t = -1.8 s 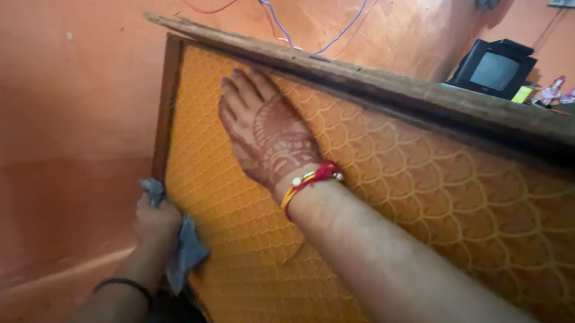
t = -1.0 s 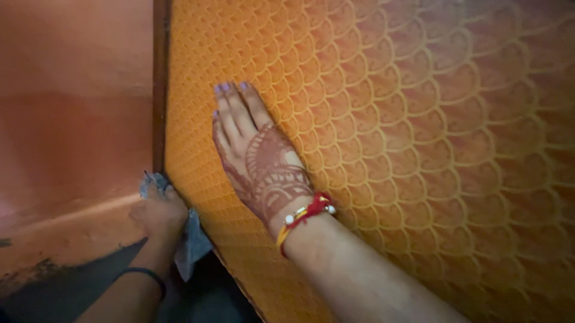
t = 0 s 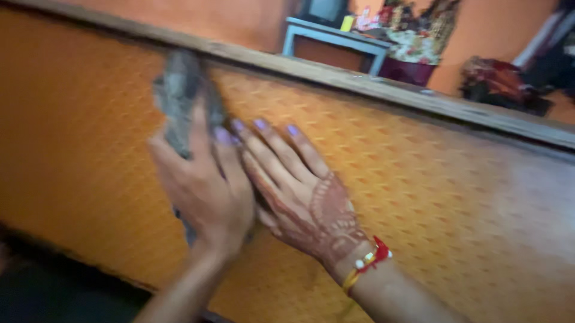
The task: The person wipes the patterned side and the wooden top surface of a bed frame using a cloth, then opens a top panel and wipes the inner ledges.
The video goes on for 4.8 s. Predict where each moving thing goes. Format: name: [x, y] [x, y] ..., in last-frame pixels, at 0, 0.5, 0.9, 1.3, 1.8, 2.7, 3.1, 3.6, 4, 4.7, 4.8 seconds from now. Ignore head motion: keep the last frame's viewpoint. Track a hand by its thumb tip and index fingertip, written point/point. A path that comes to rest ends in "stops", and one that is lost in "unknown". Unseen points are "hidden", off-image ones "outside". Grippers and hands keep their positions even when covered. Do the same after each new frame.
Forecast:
grey-blue cleaning cloth: [187, 117] [343, 165] [387, 176] [468, 183] outside [362, 117] [408, 144] [446, 188] [512, 207] [540, 219] [530, 216]
left hand: [225, 140]/[205, 103] [351, 178]/[340, 137] [385, 197]/[418, 182] [472, 201]/[511, 191] outside [367, 126]/[362, 119] [399, 136]/[393, 131] [455, 198]/[443, 178] [532, 218]/[529, 203] [551, 224]/[547, 210] [541, 223]/[535, 208]
right hand: [261, 203]/[246, 146] [429, 230]/[430, 167] [491, 282]/[484, 220] [521, 290]/outside outside [400, 119]/[384, 99] [427, 154]/[416, 145] [469, 198]/[461, 193] [551, 220]/[541, 197] [568, 232]/[555, 225] [567, 237]/[554, 223]

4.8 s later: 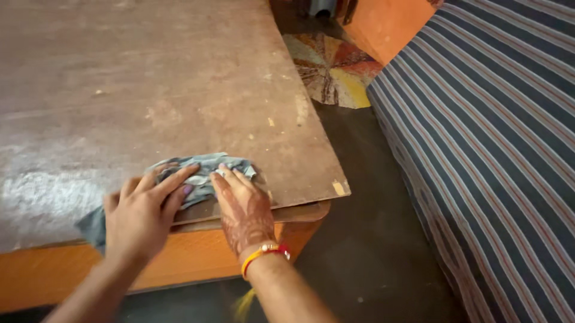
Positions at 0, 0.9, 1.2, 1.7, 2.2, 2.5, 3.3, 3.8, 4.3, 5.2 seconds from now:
grey-blue cleaning cloth: [184, 181] [157, 168] [161, 171] [178, 157] [179, 141] [213, 161] [222, 120] [226, 128] [232, 169] [132, 214]
left hand: [191, 190]/[195, 165] [233, 175]/[247, 150] [237, 174]/[252, 143] [243, 158]/[260, 139] [247, 137]/[263, 126] [274, 188]/[303, 172] [293, 124]/[298, 112] [292, 136]/[309, 122] [289, 194]/[313, 174] [210, 205]/[218, 182]
right hand: [226, 190]/[222, 171] [275, 190]/[280, 164] [263, 198]/[287, 161] [257, 199]/[314, 155] [306, 177]/[323, 160] [313, 177]/[314, 157] [313, 173]/[307, 160] [312, 176]/[307, 164] [316, 176]/[310, 164] [224, 200]/[210, 167]

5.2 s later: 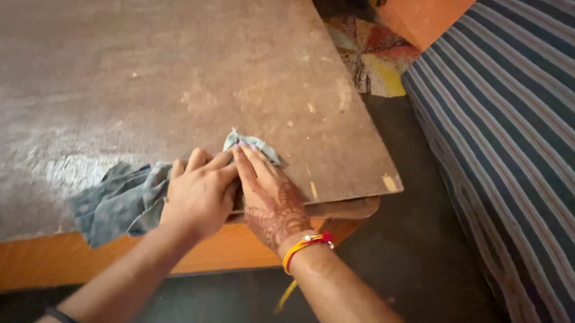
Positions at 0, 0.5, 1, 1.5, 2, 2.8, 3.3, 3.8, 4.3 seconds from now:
grey-blue cleaning cloth: [153, 193] [152, 134] [106, 195] [24, 191] [86, 152] [118, 147] [81, 153] outside [0, 149]
left hand: [235, 188]/[245, 164] [228, 152]/[248, 136] [207, 188]/[226, 172] [129, 172]/[148, 153] [149, 162]/[149, 130] [139, 161]/[151, 130] [103, 171]/[107, 141] outside/[7, 150] [11, 164]/[30, 137]
right hand: [251, 183]/[236, 146] [248, 138]/[245, 121] [231, 167]/[210, 145] [164, 172]/[148, 133] [155, 156]/[147, 113] [157, 167]/[159, 129] [146, 166]/[132, 126] [103, 213]/[67, 184] [82, 197]/[57, 162]

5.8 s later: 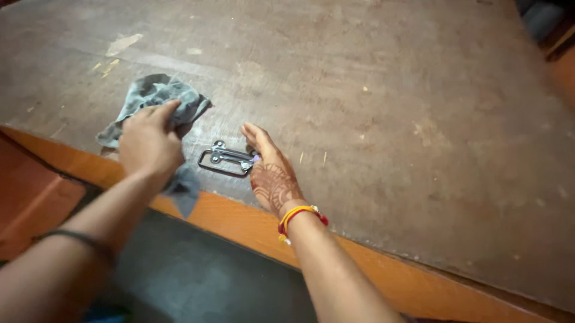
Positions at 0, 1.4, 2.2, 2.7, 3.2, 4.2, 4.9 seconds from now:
grey-blue cleaning cloth: [160, 117] [52, 128] [23, 134] [24, 126] [30, 133] [59, 136] [24, 80]
left hand: [172, 127]/[178, 99] [57, 83]/[71, 72] [46, 97]/[54, 81] [26, 81]/[44, 63] [54, 105]/[77, 94] [77, 106]/[88, 85] outside
right hand: [259, 164]/[248, 122] [87, 124]/[68, 87] [81, 110]/[70, 69] [80, 113]/[79, 86] [75, 91]/[71, 75] [85, 102]/[79, 73] [41, 141]/[58, 91]

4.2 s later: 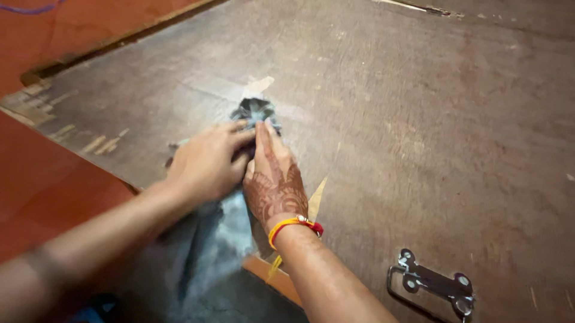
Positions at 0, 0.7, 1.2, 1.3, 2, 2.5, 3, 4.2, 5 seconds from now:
grey-blue cleaning cloth: [229, 184] [217, 127] [255, 165] [249, 158] [265, 176] [277, 193] [272, 193] [183, 196] [104, 171]
left hand: [250, 153]/[262, 129] [197, 68]/[201, 43] [257, 123]/[238, 109] [271, 162]/[254, 146] [288, 174]/[283, 158] [300, 202]/[306, 191] [298, 197]/[307, 181] [210, 184]/[210, 169] [140, 163]/[146, 148]
right hand: [260, 150]/[258, 118] [236, 201]/[257, 145] [277, 184]/[266, 155] [281, 187]/[273, 162] [309, 220]/[323, 162] [301, 235]/[332, 164] [298, 260]/[331, 167] [301, 222]/[300, 180] [167, 169]/[154, 132]

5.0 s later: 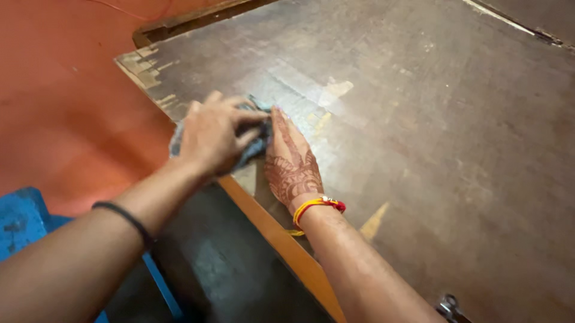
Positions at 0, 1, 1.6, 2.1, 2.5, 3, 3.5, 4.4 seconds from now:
grey-blue cleaning cloth: [229, 133] [204, 118] [181, 89] [172, 81] [188, 90] [196, 103] [189, 97] [211, 78]
left hand: [260, 134]/[267, 122] [231, 123]/[239, 111] [208, 90]/[215, 79] [196, 82]/[200, 73] [211, 100]/[217, 89] [222, 109]/[229, 94] [224, 98]/[226, 86] [230, 65]/[219, 35]
right hand: [278, 145]/[276, 108] [252, 130]/[257, 97] [243, 103]/[245, 74] [232, 106]/[244, 83] [236, 93]/[238, 83] [249, 108]/[240, 70] [244, 105]/[240, 66] [244, 99]/[249, 66]

